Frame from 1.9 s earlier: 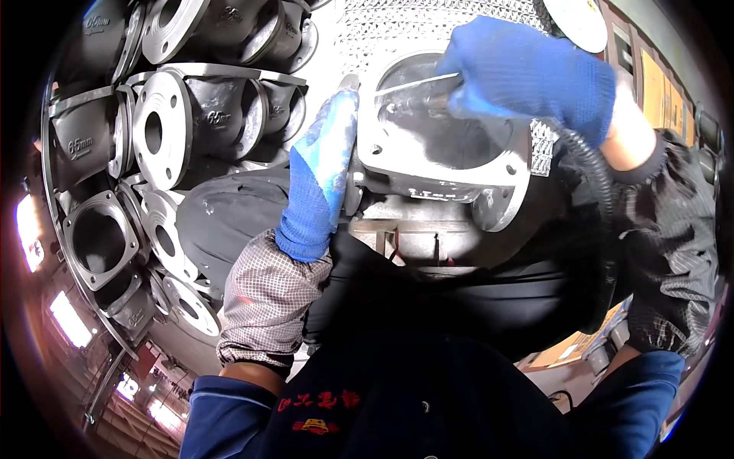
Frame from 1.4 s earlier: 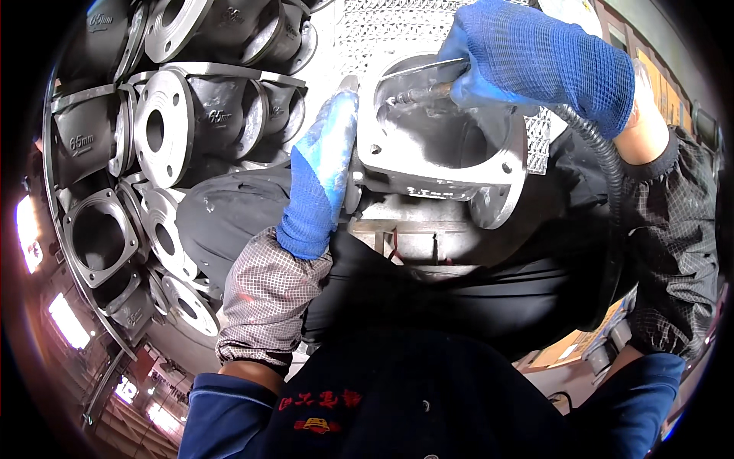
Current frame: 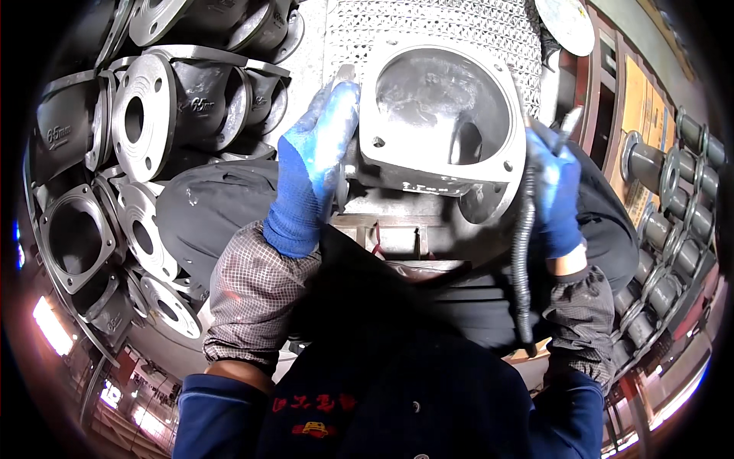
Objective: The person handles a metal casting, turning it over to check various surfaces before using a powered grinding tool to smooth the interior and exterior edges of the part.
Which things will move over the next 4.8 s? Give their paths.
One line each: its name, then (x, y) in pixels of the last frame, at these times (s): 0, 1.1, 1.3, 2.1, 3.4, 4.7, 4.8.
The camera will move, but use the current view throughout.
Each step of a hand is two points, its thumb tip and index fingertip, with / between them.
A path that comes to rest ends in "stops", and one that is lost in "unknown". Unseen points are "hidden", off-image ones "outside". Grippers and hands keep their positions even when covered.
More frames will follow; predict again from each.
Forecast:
grey flanged metal valve casting: (436, 126) (415, 130) (414, 127) (424, 142) (429, 152) (437, 133) (440, 131)
black corrugated hose with nozzle: (523, 241) (604, 237) (597, 233) (594, 283) (345, 170) (480, 293) (471, 273)
long thin metal scraper: (562, 138) (482, 108) (482, 112) (634, 172) (338, 191) (504, 248) (513, 241)
left hand: (358, 121)/(345, 87) (383, 104)/(351, 50) (376, 113)/(366, 63) (362, 132)/(376, 97) (338, 146)/(358, 72) (384, 103)/(393, 60) (378, 103)/(393, 76)
right hand: (528, 129)/(527, 110) (498, 118)/(484, 101) (494, 121)/(479, 104) (589, 171)/(579, 126) (341, 196)/(372, 191) (509, 241)/(494, 222) (516, 237)/(506, 211)

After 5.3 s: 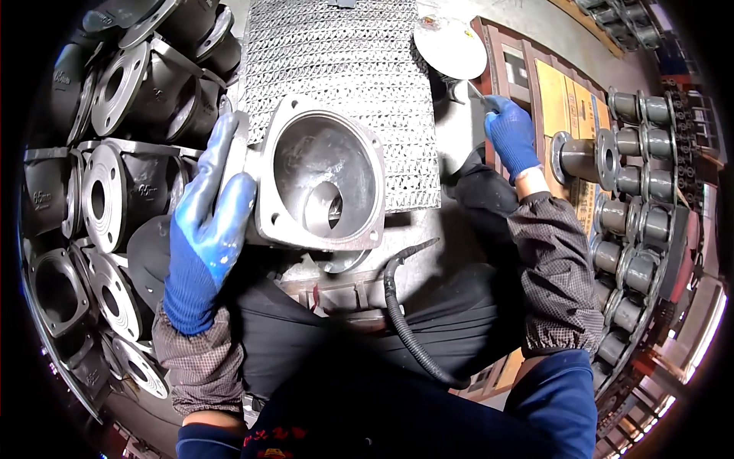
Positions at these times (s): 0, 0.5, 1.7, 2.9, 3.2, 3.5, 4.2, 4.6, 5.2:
grey flanged metal valve casting: (310, 178) (304, 173) (297, 195) (290, 203) (294, 201) (292, 203) (294, 202) (300, 196) (291, 199)
long thin metal scraper: (489, 103) (480, 92) (422, 134) (418, 117) (425, 134) (427, 130) (428, 103) (426, 104) (435, 110)
left hand: (239, 180)/(232, 125) (224, 182)/(229, 135) (256, 171)/(257, 134) (261, 165)/(251, 117) (264, 165)/(254, 115) (264, 174)/(261, 133) (259, 170)/(264, 133) (262, 172)/(257, 128) (257, 172)/(248, 127)
right hand: (492, 110)/(485, 96) (482, 95)/(479, 87) (382, 134)/(361, 128) (376, 123)/(357, 121) (371, 142)/(380, 139) (375, 145)/(382, 142) (388, 129)/(376, 128) (384, 129)/(367, 125) (378, 133)/(363, 134)

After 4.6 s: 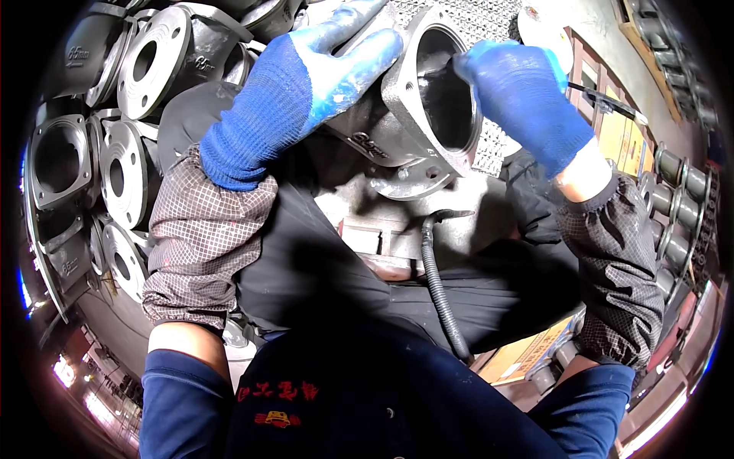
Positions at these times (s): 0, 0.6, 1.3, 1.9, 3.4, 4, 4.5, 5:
grey flanged metal valve casting: (405, 103) (398, 101) (415, 106) (401, 104) (400, 86) (392, 72) (366, 73) (373, 82)
long thin metal scraper: (533, 78) (540, 86) (534, 141) (524, 190) (451, 162) (450, 144) (429, 158) (444, 177)
left hand: (376, 65)/(385, 24) (376, 60)/(379, 18) (394, 75)/(411, 34) (336, 86)/(339, 33) (326, 56)/(343, 1) (328, 37)/(338, 6) (270, 44)/(288, 38) (293, 45)/(305, 27)
right hand: (489, 83)/(472, 74) (482, 84)/(465, 79) (417, 106)/(407, 92) (535, 152)/(521, 123) (480, 87)/(464, 80) (477, 90)/(472, 77) (460, 80)/(458, 67) (467, 86)/(452, 76)

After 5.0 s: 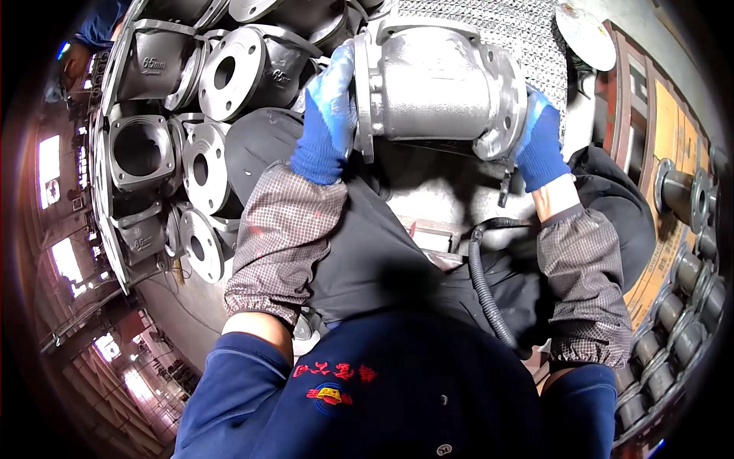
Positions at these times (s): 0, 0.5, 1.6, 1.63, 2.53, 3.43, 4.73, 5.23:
grey flanged metal valve casting: (436, 90) (464, 98) (454, 60) (453, 63) (486, 92) (442, 94) (464, 92) (454, 99)
long thin metal scraper: (508, 178) (532, 184) (517, 144) (516, 147) (544, 164) (520, 145) (560, 143) (543, 166)
left hand: (363, 58)/(371, 43) (402, 70)/(401, 27) (394, 30)/outside (391, 30)/(386, 1) (445, 59)/(456, 26) (351, 30)/(369, 24) (384, 27)/(390, 16) (368, 53)/(381, 33)
right hand: (521, 90)/(507, 81) (529, 118)/(534, 102) (535, 58)/(519, 47) (533, 59)/(518, 47) (537, 112)/(538, 92) (536, 64)/(518, 57) (548, 124)/(546, 113) (525, 153)/(522, 139)

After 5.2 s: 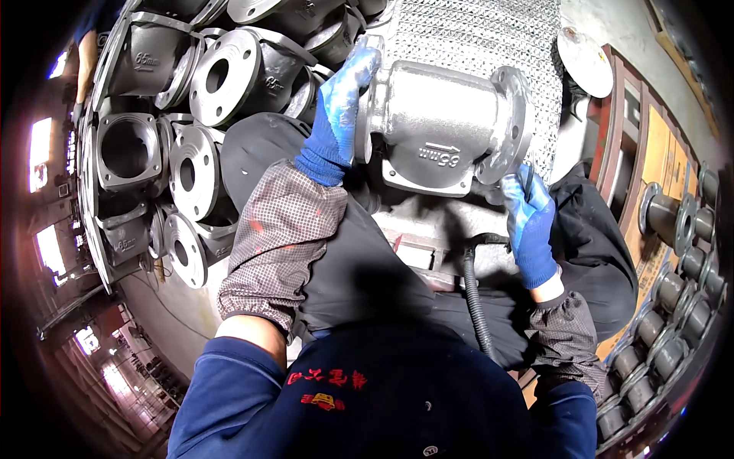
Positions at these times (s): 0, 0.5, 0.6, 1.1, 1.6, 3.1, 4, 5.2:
grey flanged metal valve casting: (442, 120) (464, 111) (475, 104) (447, 97) (453, 100) (497, 112) (501, 130) (502, 132)
long thin metal scraper: (526, 189) (551, 157) (553, 154) (549, 144) (553, 147) (584, 157) (623, 176) (634, 166)
left hand: (358, 70)/(372, 48) (410, 49)/(414, 13) (423, 45)/(436, 17) (369, 36)/(376, 37) (380, 34)/(379, 35) (498, 100)/(525, 72) (532, 90)/(467, 24) (540, 91)/(470, 19)
right hand: (509, 176)/(507, 162) (542, 134)/(529, 134) (549, 130)/(536, 125) (538, 120)/(528, 109) (543, 126)/(528, 114) (601, 130)/(565, 126) (592, 143)/(579, 122) (593, 131)/(580, 120)

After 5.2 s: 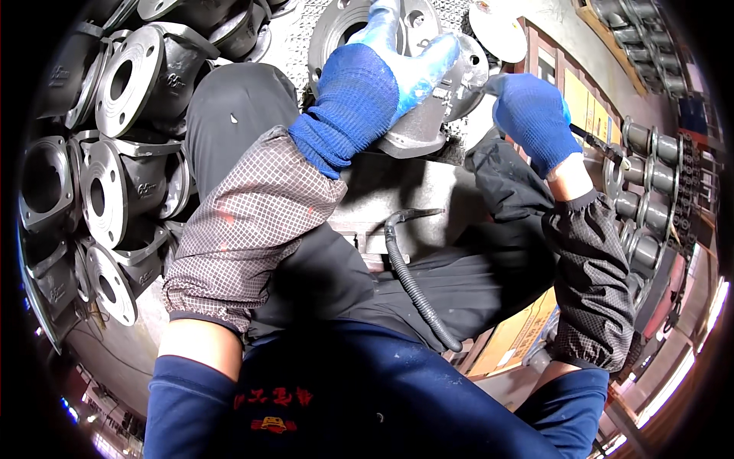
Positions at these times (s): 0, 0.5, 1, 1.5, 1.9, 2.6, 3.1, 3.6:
grey flanged metal valve casting: (415, 98) (417, 95) (424, 68) (453, 70) (477, 88) (399, 103) (380, 118) (398, 86)
long thin metal scraper: (556, 120) (558, 133) (568, 95) (582, 164) (580, 124) (522, 73) (504, 116) (492, 95)
left hand: (456, 51)/outside (449, 53)/(378, 8) (457, 53)/outside (502, 120)/(490, 69) (477, 129)/(503, 98) (327, 39)/(363, 45) (309, 31)/(337, 38) (358, 9)/outside
right hand: (510, 91)/(495, 83) (515, 105)/(496, 95) (547, 79)/(528, 67) (576, 139)/(535, 127) (582, 101)/(550, 92) (491, 54)/(474, 66) (475, 101)/(458, 103) (482, 63)/(463, 71)

